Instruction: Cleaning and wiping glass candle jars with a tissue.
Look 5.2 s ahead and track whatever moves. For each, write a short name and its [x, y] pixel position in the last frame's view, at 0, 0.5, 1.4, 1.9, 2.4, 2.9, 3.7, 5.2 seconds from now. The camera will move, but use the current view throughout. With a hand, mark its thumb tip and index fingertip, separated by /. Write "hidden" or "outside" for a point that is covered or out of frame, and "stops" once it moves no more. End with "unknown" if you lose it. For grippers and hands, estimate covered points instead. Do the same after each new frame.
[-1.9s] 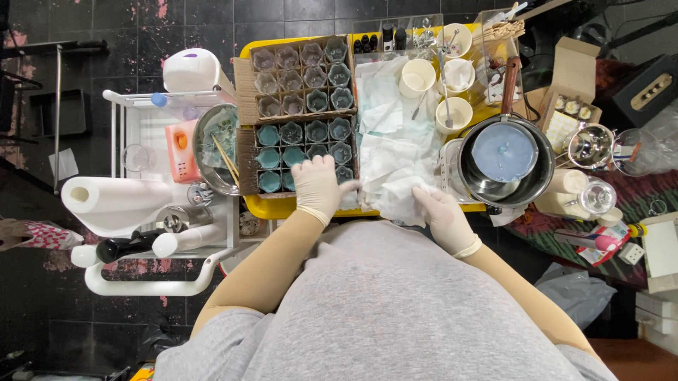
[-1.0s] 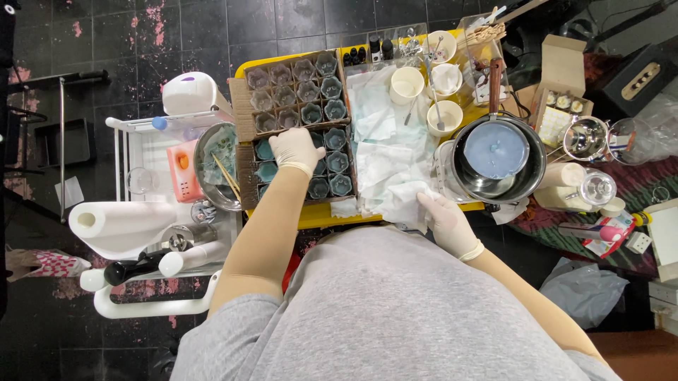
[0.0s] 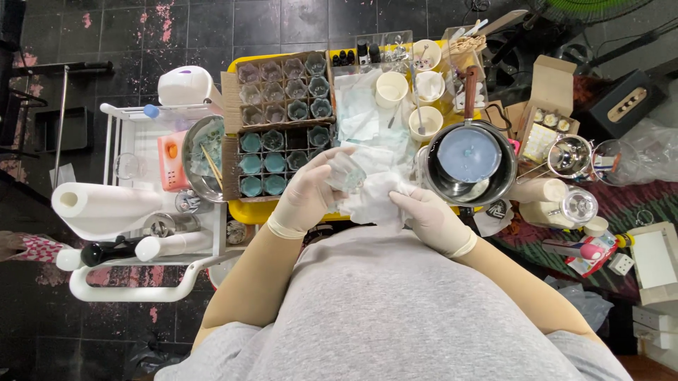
white tissue: [378, 198] [380, 172] [415, 193] [425, 197] [427, 203] [492, 217] [489, 212] [415, 195]
faceted glass candle jar: [344, 175] [358, 176] [383, 196] [385, 191] [395, 178] [464, 155] [460, 162] [379, 170]
left hand: [327, 166]/[351, 149] [366, 187]/[362, 169] [373, 190]/[383, 180] [370, 175]/[387, 181] [381, 163]/[395, 166] [455, 136]/[464, 147] [455, 142]/[458, 150] [364, 158]/[379, 157]
right hand: [393, 207]/[382, 201] [395, 185]/[372, 163] [426, 201]/[420, 196] [439, 196]/[419, 183] [436, 201]/[433, 175] [494, 202]/[484, 179] [488, 193]/[477, 169] [410, 202]/[396, 172]

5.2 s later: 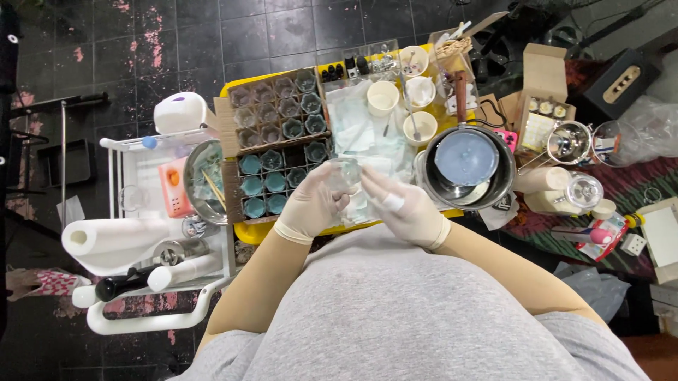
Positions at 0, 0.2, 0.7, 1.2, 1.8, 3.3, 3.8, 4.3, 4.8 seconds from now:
white tissue: [379, 197] [379, 181] [354, 185] [383, 186] [380, 196] [381, 182] [387, 178] [394, 183] [384, 197]
faceted glass candle jar: [342, 176] [341, 185] [338, 191] [367, 204] [377, 213] [368, 193] [363, 195] [357, 199] [291, 159]
left hand: [326, 166]/[343, 163] [327, 179]/[347, 170] [363, 200]/[345, 168] [372, 222]/[369, 175] [383, 234]/[386, 194] [379, 210]/[356, 172] [376, 211]/[351, 169] [360, 212]/[350, 190] [304, 166]/[283, 141]
right hand: [377, 204]/[357, 176] [397, 165]/[378, 148] [367, 195]/[352, 172] [395, 189]/[386, 172] [403, 172]/[375, 196] [390, 183]/[374, 170] [407, 174]/[393, 161] [411, 172]/[386, 163] [403, 183]/[379, 171]

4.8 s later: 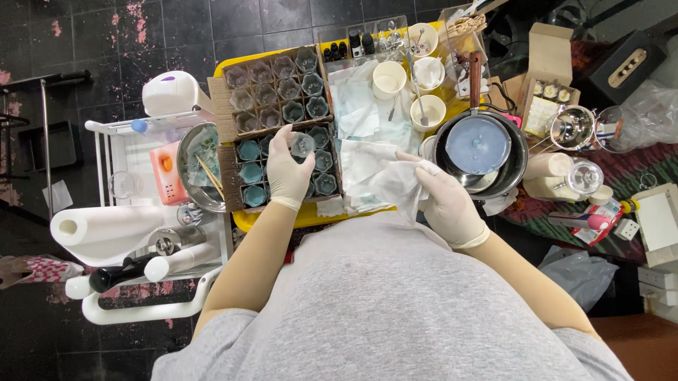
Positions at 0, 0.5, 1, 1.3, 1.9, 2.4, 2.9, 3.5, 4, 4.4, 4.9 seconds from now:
white tissue: [398, 186] [398, 192] [396, 191] [394, 195] [390, 196] [385, 193] [378, 191] [419, 196] [459, 210] [461, 195] [464, 197]
faceted glass candle jar: [300, 164] [300, 164] [300, 164] [300, 164] [300, 164] [303, 165] [353, 178] [381, 168] [439, 144] [453, 143] [454, 147]
left hand: [311, 153]/[290, 126] [301, 146]/[277, 124] [304, 170]/[282, 159] [304, 170]/[281, 161] [305, 173]/[280, 163] [300, 172]/[291, 171] [341, 189]/[341, 162] [370, 183]/[381, 150] [436, 159]/[432, 132] [456, 160]/[445, 129] [456, 163]/[445, 129]
right hand: [419, 171]/[393, 158] [415, 176]/[390, 165] [415, 180]/[396, 166] [422, 204]/[397, 179] [406, 190]/[386, 180] [400, 181]/[380, 171] [380, 175]/[356, 173] [420, 188]/[399, 181] [458, 199]/[478, 151] [458, 182]/[482, 138] [460, 179]/[489, 143]

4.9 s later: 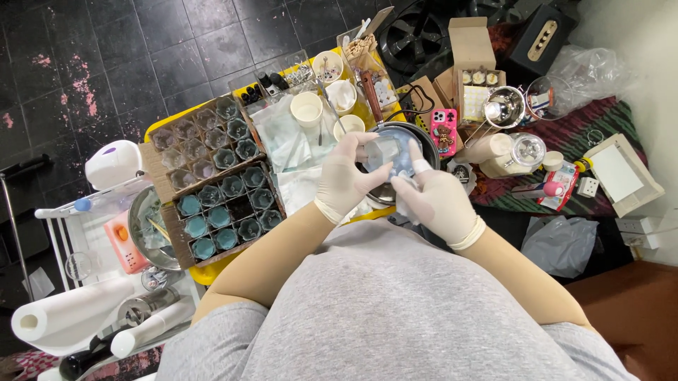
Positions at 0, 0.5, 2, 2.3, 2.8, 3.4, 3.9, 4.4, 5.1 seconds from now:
white tissue: [406, 197] [420, 198] [437, 200] [436, 184] [449, 172] [353, 172] [330, 187] [334, 180] [329, 182]
faceted glass candle jar: [381, 155] [380, 154] [371, 150] [368, 156] [366, 158] [322, 188] [309, 197] [316, 193] [322, 198]
left hand: [389, 168]/[373, 138] [372, 142]/[379, 141] [358, 138]/[367, 140] [356, 141]/[367, 144] [353, 143]/[366, 145] [322, 204]/[315, 176] [319, 205]/[297, 183] [328, 211]/[298, 167] [325, 216]/[300, 169]
right hand: [395, 182]/[417, 142] [417, 186]/[415, 144] [429, 174]/[428, 148] [413, 191]/[424, 147] [429, 176]/[439, 142] [351, 163]/[337, 161] [340, 186]/[323, 179] [347, 167]/[332, 144] [346, 193]/[332, 179]

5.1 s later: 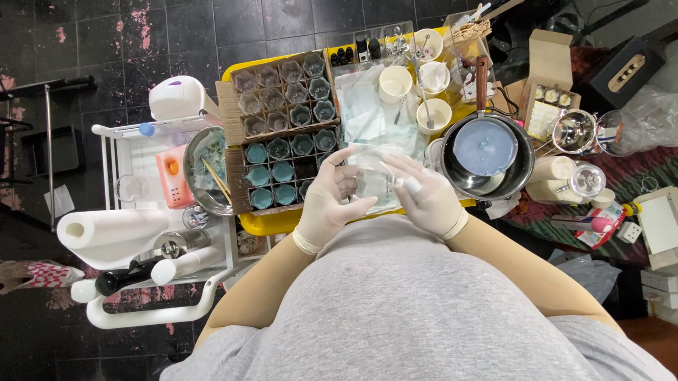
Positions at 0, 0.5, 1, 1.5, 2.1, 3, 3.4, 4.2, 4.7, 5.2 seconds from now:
white tissue: [381, 169] [389, 175] [386, 182] [397, 166] [397, 180] [398, 170] [387, 174] [394, 186] [399, 181] [397, 177]
faceted glass candle jar: [372, 184] [374, 193] [374, 190] [397, 197] [394, 186] [392, 194] [385, 191] [387, 196] [385, 195] [385, 191]
left hand: [373, 203]/[355, 150] [380, 208]/[385, 170] [392, 207]/[380, 164] [395, 215]/[390, 179] [397, 204]/[371, 148] [397, 213]/[372, 153] [393, 208]/[376, 153] [388, 211]/[389, 170] [383, 212]/[387, 172] [393, 210]/[370, 159]
right hand: [396, 184]/[386, 167] [418, 158]/[383, 158] [394, 181]/[382, 159] [408, 186]/[398, 169] [407, 186]/[395, 167] [415, 180]/[414, 161] [398, 187]/[388, 163] [401, 176]/[378, 179] [413, 173]/[390, 182] [402, 178]/[390, 189]

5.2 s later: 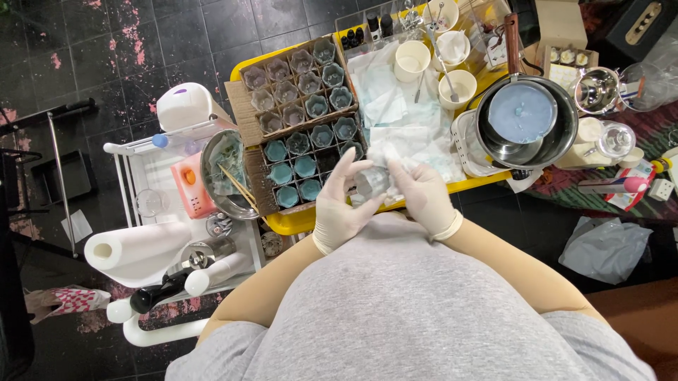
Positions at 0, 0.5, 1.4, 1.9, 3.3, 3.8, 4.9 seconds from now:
white tissue: [388, 164] [378, 176] [415, 167] [407, 165] [439, 185] [404, 164] [415, 153]
faceted glass candle jar: [372, 181] [369, 185] [379, 179] [366, 176] [334, 157] stops
left hand: [383, 199]/[353, 149] [351, 157]/[367, 137] [363, 162]/[384, 160] [384, 175]/[393, 157] [347, 160]/[327, 129] [386, 161]/[389, 165] [422, 194]/[425, 178]
right hand: [393, 165]/[383, 177] [381, 203]/[372, 171] [437, 145]/[418, 147] [402, 148]/[394, 150] [444, 158]/[431, 168] [425, 157]/[421, 161] [421, 179]/[400, 162]

